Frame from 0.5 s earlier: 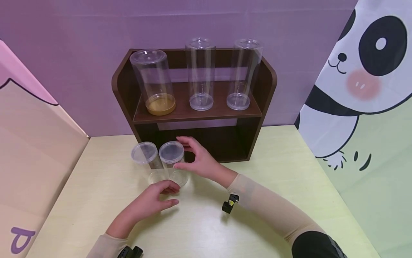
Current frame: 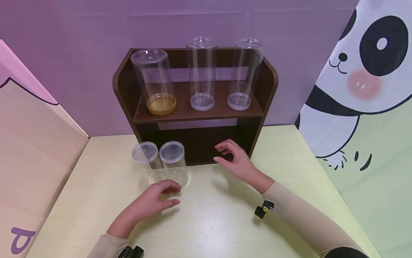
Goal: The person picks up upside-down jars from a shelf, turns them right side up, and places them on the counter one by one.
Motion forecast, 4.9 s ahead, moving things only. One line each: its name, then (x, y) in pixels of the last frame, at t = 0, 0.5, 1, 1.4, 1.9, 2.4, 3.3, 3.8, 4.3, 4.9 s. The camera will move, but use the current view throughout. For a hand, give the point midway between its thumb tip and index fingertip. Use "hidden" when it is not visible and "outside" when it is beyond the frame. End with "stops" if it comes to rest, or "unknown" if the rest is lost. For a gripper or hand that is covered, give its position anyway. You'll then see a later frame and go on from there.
left hand: (175, 194) (176, 194) (176, 193) (176, 194) (178, 193) (174, 178) (149, 107) (150, 94) (150, 89) (154, 93)
right hand: (209, 154) (247, 139) (248, 132) stops

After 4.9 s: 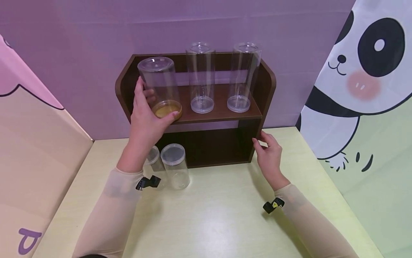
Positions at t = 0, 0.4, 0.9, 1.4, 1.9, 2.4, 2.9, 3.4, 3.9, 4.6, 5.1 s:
wide clear jar with gold lid: (161, 90) (166, 97) (177, 110) (194, 128) (210, 149) (215, 164) (216, 171) stops
left hand: (156, 96) (159, 103) (169, 118) (185, 135) (200, 154) (205, 168) (206, 175) (206, 175) (205, 177) (206, 178) (207, 181)

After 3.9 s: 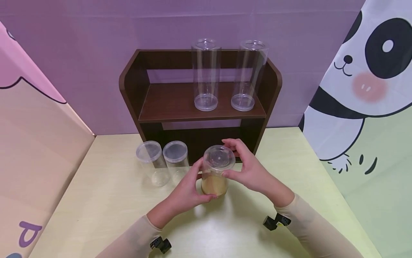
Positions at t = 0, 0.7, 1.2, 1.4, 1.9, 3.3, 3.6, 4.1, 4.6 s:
wide clear jar with gold lid: (217, 171) (217, 172) (217, 171) (218, 171) (220, 172) (221, 178) (222, 178) (221, 180) (220, 181)
left hand: (207, 175) (208, 176) (209, 179) (209, 180) (205, 180) (199, 180) (199, 180) (199, 176) (203, 174)
right hand: (215, 156) (212, 160) (211, 160) (212, 159) (222, 159) (235, 171) (236, 173) (234, 179) (229, 183)

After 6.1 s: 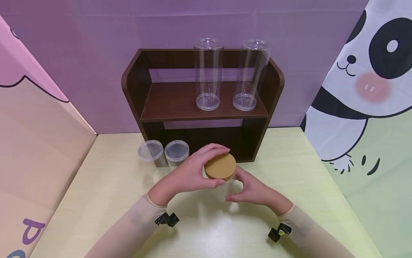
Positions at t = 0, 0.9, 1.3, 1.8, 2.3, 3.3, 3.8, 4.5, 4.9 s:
wide clear jar with gold lid: (221, 177) (222, 175) (222, 174) (217, 171) (209, 163) (205, 160) (203, 162) stops
left hand: (221, 166) (208, 161) (194, 155) (178, 152) (164, 148) unknown
right hand: (217, 182) (216, 181) (217, 181) (213, 177) (205, 169) (202, 168) stops

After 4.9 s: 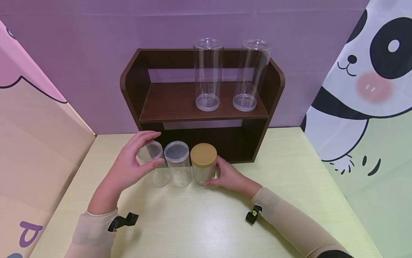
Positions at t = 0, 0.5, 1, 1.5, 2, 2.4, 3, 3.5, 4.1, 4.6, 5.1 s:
left hand: (157, 147) (159, 147) (161, 147) (160, 148) (160, 147) (161, 147) (165, 140) (182, 117) (192, 96) (198, 91) (201, 92)
right hand: (200, 170) (210, 164) (235, 149) (255, 136) (258, 129) (255, 127) stops

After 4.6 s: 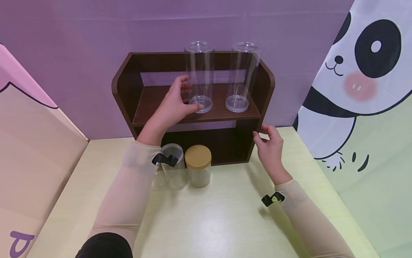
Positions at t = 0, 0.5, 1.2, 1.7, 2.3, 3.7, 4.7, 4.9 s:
tall clear jar with clear lid: (200, 77) (200, 78) (198, 83) (197, 96) (198, 122) (198, 155) (205, 167) (206, 169)
left hand: (191, 93) (194, 94) (193, 102) (192, 113) (192, 137) (192, 167) (197, 179) (197, 180)
right hand: (248, 130) (248, 130) (248, 130) (248, 130) (249, 130) (248, 131) (205, 147) (201, 149)

